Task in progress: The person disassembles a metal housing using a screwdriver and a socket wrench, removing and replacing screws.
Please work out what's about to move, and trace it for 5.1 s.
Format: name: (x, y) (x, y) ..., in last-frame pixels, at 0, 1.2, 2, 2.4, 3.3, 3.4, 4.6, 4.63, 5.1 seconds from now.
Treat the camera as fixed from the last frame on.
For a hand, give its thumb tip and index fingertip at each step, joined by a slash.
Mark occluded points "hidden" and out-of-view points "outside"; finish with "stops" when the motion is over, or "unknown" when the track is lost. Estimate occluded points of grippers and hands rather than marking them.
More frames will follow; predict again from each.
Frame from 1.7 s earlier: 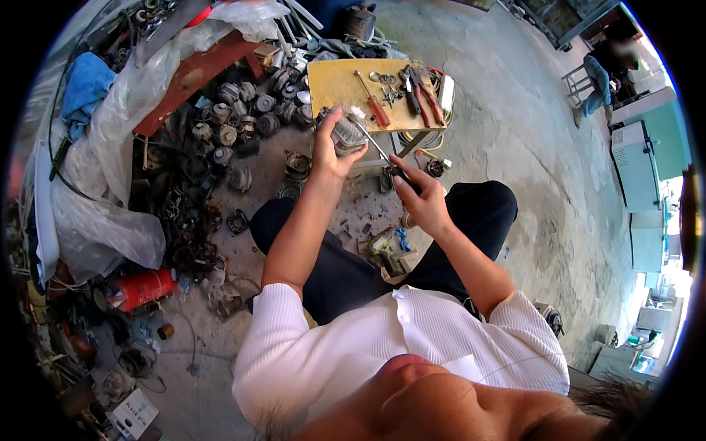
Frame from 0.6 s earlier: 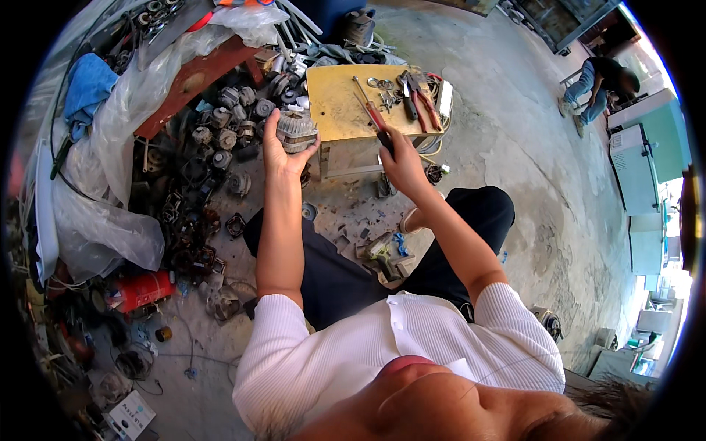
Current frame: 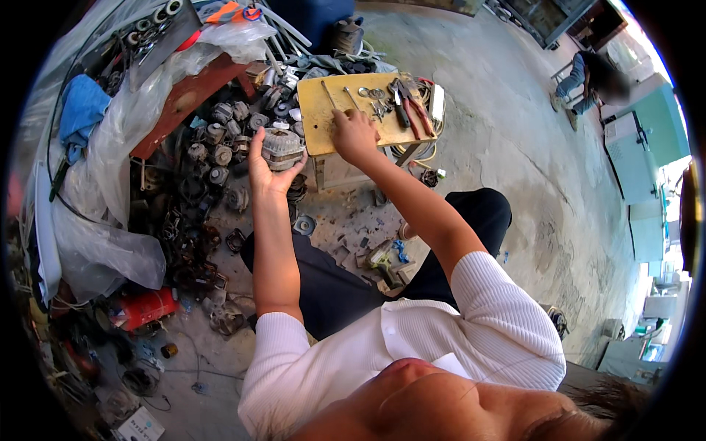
grey metal motor housing: (282, 148) (286, 148) (290, 148) (297, 148) (313, 141) (312, 141) (305, 144) (304, 144) (295, 145)
black-handled screwdriver: (335, 107) (343, 103) (346, 164) (350, 165) (358, 158) (359, 159) (345, 168) (343, 168) (336, 167)
left hand: (261, 127)/(272, 128) (264, 131)/(278, 129) (266, 129)/(284, 125) (271, 127)/(292, 123) (296, 121)/(302, 120) (296, 121)/(303, 120) (290, 124)/(291, 122) (289, 124)/(290, 122) (281, 122)/(285, 123)
right hand: (342, 127)/(338, 110) (346, 122)/(358, 117) (360, 181)/(349, 161) (363, 183)/(352, 164) (373, 175)/(359, 158) (373, 175)/(359, 158) (354, 190)/(349, 166) (353, 189)/(349, 166) (347, 186)/(343, 166)

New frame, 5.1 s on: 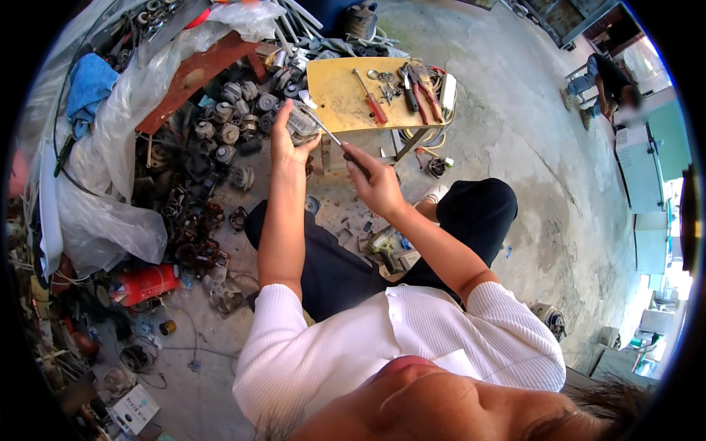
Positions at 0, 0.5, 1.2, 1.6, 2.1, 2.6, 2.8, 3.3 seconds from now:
grey metal motor housing: (302, 123) (305, 125) (302, 122) (321, 110) (351, 93) (348, 98) (342, 104) (338, 111)
black-handled screwdriver: (342, 147) (349, 145) (341, 147) (359, 137) (387, 128) (390, 133) (379, 135) (376, 146)
left hand: (289, 100)/(293, 102) (289, 101)/(298, 106) (288, 100)/(293, 101) (311, 95)/(310, 93) (362, 96)/(328, 72) (358, 115)/(329, 73) (348, 124)/(321, 79) (341, 134)/(317, 87)
right hand: (352, 166)/(348, 145) (360, 159)/(350, 142) (350, 162)/(348, 143) (365, 155)/(363, 137) (387, 143)/(386, 130) (392, 149)/(391, 135) (385, 154)/(383, 139) (382, 161)/(374, 147)

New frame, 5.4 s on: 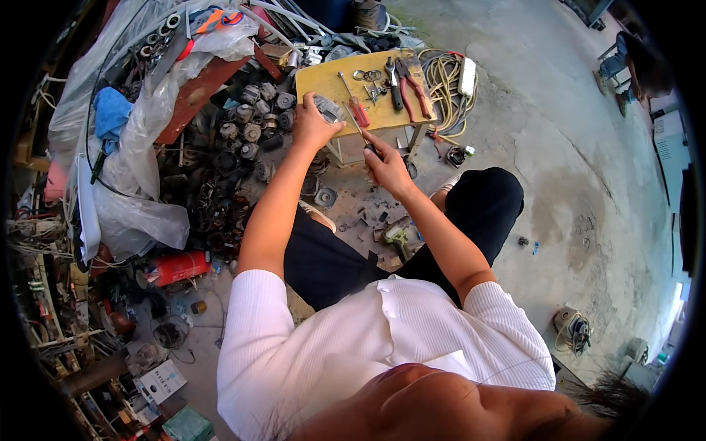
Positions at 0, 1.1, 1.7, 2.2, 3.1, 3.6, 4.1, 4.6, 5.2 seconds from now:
black-handled screwdriver: (363, 135) (398, 32) (396, 55) (385, 57) (360, 53) stops
ratchet socket wrench with black grip: (394, 86) (394, 86) (394, 86) (394, 86) (394, 86) (382, 82) (387, 88) (392, 82) (397, 71)
red-handled nut driver: (354, 100) (354, 100) (354, 100) (354, 100) (340, 87) (329, 79) stops
left hand: (343, 124)/(311, 93) (290, 105)/(281, 95) (288, 95)/(279, 90) (292, 93)/(283, 87) (287, 93)/(278, 88) (286, 94)/(278, 88) (290, 94)/(282, 88) (292, 90)/(285, 87) (348, 131)/(306, 106)
right hand: (365, 152)/(364, 134) (434, 50)/(436, 37) (422, 80)/(424, 67) (414, 82)/(414, 72) (364, 125)/(379, 119) (380, 89)/(389, 88) (382, 79)/(399, 81) (388, 66)/(402, 72) (390, 66)/(394, 59)

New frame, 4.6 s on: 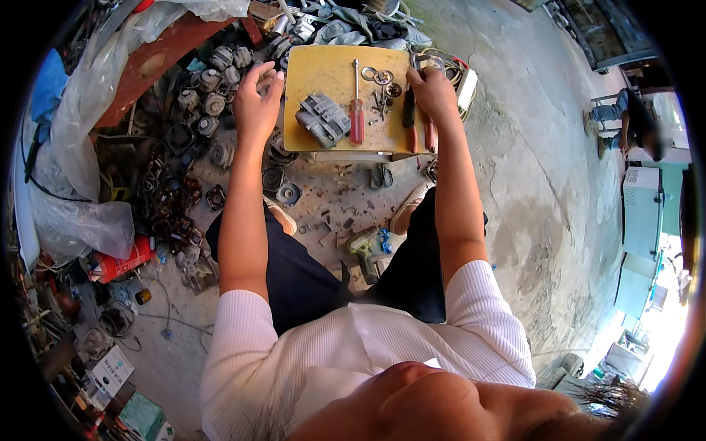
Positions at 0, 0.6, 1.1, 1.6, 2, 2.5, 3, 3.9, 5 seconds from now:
grey metal motor housing: (323, 119) (322, 119) (301, 88) (292, 80) (297, 80) (337, 104) (355, 73) (314, 76) (307, 77)
ratchet socket wrench with black grip: (410, 94) (429, 89) (428, 77) (409, 77) (413, 92) (387, 126) (417, 93) (401, 80) (379, 88)
left hand: (283, 73)/(273, 65) (343, 143)/(297, 101) (292, 102)/(290, 75) (244, 82)/(296, 61) (242, 83)/(307, 59) (310, 115)/(333, 71) (301, 71)/(335, 70) (282, 81)/(320, 64) (334, 112)/(285, 51)
right hand: (409, 70)/(419, 80) (417, 77)/(421, 66) (419, 69)/(415, 53) (405, 72)/(391, 60) (402, 73)/(387, 78) (362, 110)/(357, 105) (367, 95)/(391, 86) (403, 77)/(388, 65) (390, 107)/(372, 81)

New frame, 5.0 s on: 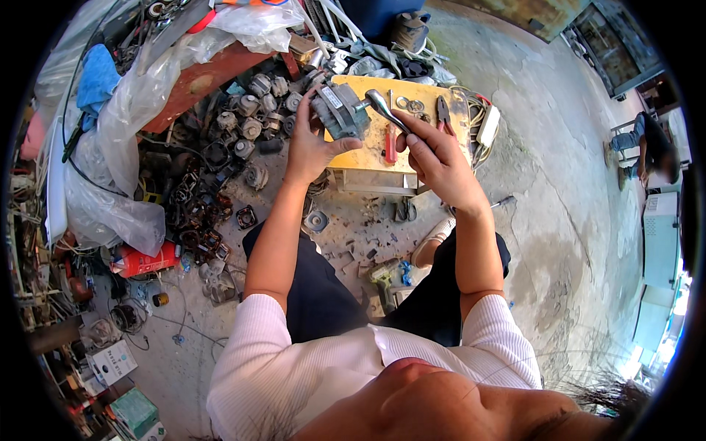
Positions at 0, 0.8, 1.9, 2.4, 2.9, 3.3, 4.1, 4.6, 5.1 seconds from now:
grey metal motor housing: (340, 111) (358, 134) (350, 141) stops
ratchet socket wrench with black grip: (397, 122) (414, 146) (397, 158) (393, 163) (394, 165) (394, 154) (394, 166) (384, 153) (383, 165)
left hand: (362, 144)/(321, 86) (375, 165)/(340, 113) (355, 92)/(350, 86) (371, 103)/(361, 102) (363, 101)/(349, 113) stops
right hand: (410, 140)/(395, 117) (419, 155)/(408, 132) (400, 165)/(389, 159) (391, 169)/(382, 161) (390, 167)/(383, 168) (382, 149)/(382, 156) (383, 160)/(381, 162) (371, 148)/(369, 152) (379, 183)/(379, 180)

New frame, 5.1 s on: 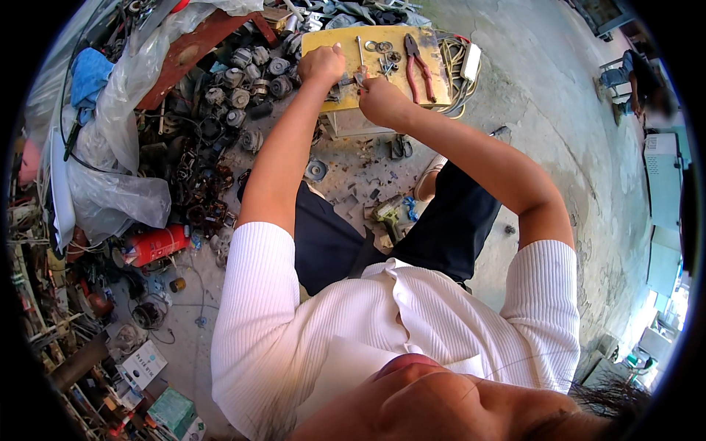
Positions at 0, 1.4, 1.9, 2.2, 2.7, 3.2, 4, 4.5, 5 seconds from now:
ratchet socket wrench with black grip: (366, 93) (359, 103) (369, 82) (363, 104) (359, 105) (366, 95) (387, 96) (365, 64) (372, 52)
left hand: (338, 45)/(328, 59) (338, 47)/(338, 64) (339, 45)/(335, 60) (336, 46)/(337, 63) (336, 46)/(337, 62) (335, 46)/(335, 62) (339, 79)/(312, 53) (346, 98)/(319, 52) (351, 95)/(327, 54)
right hand: (365, 108)/(365, 107) (355, 120)/(364, 93) (357, 72)/(360, 83) (351, 106)/(355, 102) (354, 123)/(362, 95) (353, 93)/(361, 103) (383, 112)/(387, 92) (361, 70)/(352, 63) (354, 48)/(357, 54)

